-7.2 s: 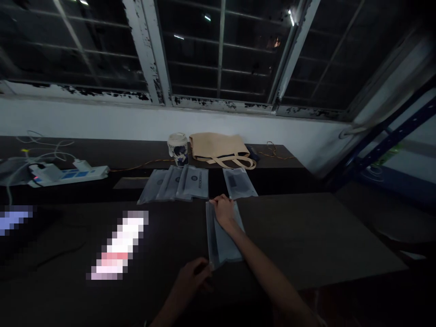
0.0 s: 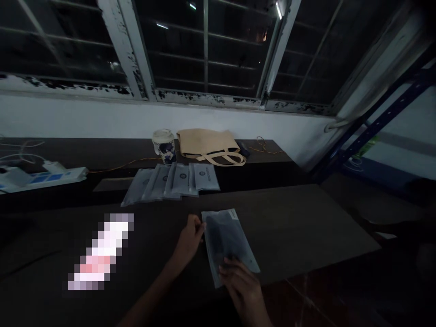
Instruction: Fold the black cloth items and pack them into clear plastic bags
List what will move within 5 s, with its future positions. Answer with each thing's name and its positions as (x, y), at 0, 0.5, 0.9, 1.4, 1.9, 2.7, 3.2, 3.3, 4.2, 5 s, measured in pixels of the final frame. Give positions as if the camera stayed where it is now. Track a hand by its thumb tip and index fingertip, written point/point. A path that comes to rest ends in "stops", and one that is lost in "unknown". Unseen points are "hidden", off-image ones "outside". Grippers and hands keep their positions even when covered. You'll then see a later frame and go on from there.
frosted plastic bag with white label: (228, 243) (219, 252) (212, 251) (249, 232) (251, 232) (276, 226) stops
black cloth item: (225, 240) (217, 248) (209, 249) (183, 238) (221, 231) (203, 234) (203, 239) (205, 239) stops
left hand: (203, 224)/(198, 227) (192, 229)/(193, 224) (205, 247)/(201, 245) (184, 230)/(179, 227) (233, 249)/(232, 233) (208, 251)/(210, 239) (156, 240)/(145, 231) (157, 235)/(150, 223) (160, 265)/(163, 259) (181, 255)/(183, 237)
right hand: (224, 280)/(215, 279) (230, 251)/(228, 243) (227, 220)/(221, 226) (259, 213)/(263, 211) (240, 225)/(244, 207) (220, 244)/(219, 233) (252, 226)/(251, 219) (250, 219)/(251, 208) (259, 259)/(257, 256) (232, 247)/(237, 230)

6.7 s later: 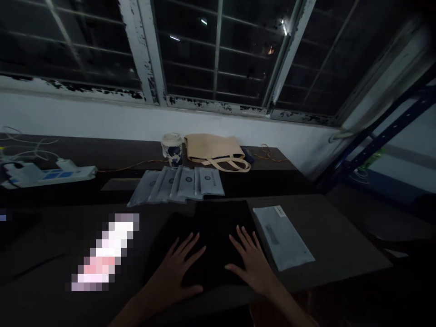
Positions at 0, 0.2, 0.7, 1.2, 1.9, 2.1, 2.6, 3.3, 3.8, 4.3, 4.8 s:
black cloth item: (210, 245) (210, 244) (212, 245) (212, 244) (208, 255) (206, 258) (206, 258) (205, 255) (206, 252) stops
left hand: (199, 288)/(207, 248) (198, 288)/(206, 249) (197, 283)/(205, 248) (196, 284)/(204, 248) (158, 258)/(155, 252) (155, 258)/(151, 248) (154, 250)/(148, 244) (189, 209)/(192, 207) (195, 205)/(192, 206) (210, 231)/(209, 214) (169, 319)/(183, 289)

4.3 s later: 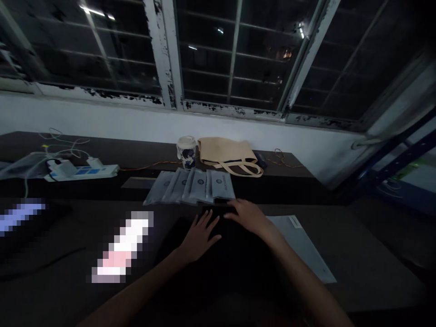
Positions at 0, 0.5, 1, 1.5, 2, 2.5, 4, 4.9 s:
black cloth item: (219, 256) (216, 256) (222, 254) (211, 237) (211, 234) (217, 233) (223, 235) (219, 236)
left hand: (220, 235)/(219, 217) (177, 322)/(192, 293) (171, 250)/(171, 249) (172, 220)/(170, 221) (170, 215)/(170, 219) (202, 233)/(205, 220) (178, 238)/(177, 233) (168, 249)/(163, 250)
right hand: (226, 216)/(227, 205) (267, 321)/(259, 282) (277, 261)/(274, 252) (258, 220)/(258, 217) (258, 216)/(259, 215) (258, 217)/(258, 216) (260, 213)/(260, 210) (260, 213)/(260, 210)

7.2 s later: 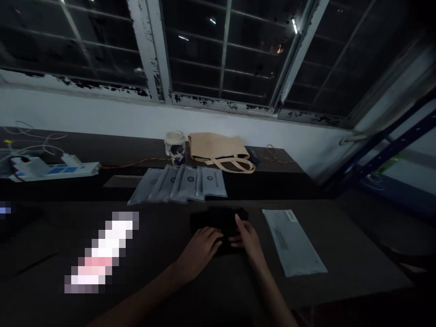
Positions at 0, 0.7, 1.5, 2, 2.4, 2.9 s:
black cloth item: (220, 228) (218, 230) (224, 231) (202, 228) (202, 239) (207, 237)
left hand: (221, 242)/(227, 238) (204, 252)/(209, 244) (217, 239)/(221, 218) (187, 208)/(197, 207) (207, 227)/(215, 219) (203, 223)/(207, 213)
right hand: (236, 216)/(235, 223) (232, 225)/(234, 227) (247, 242)/(254, 251) (208, 251)/(199, 246) (193, 269)/(187, 262) (210, 243)/(217, 239)

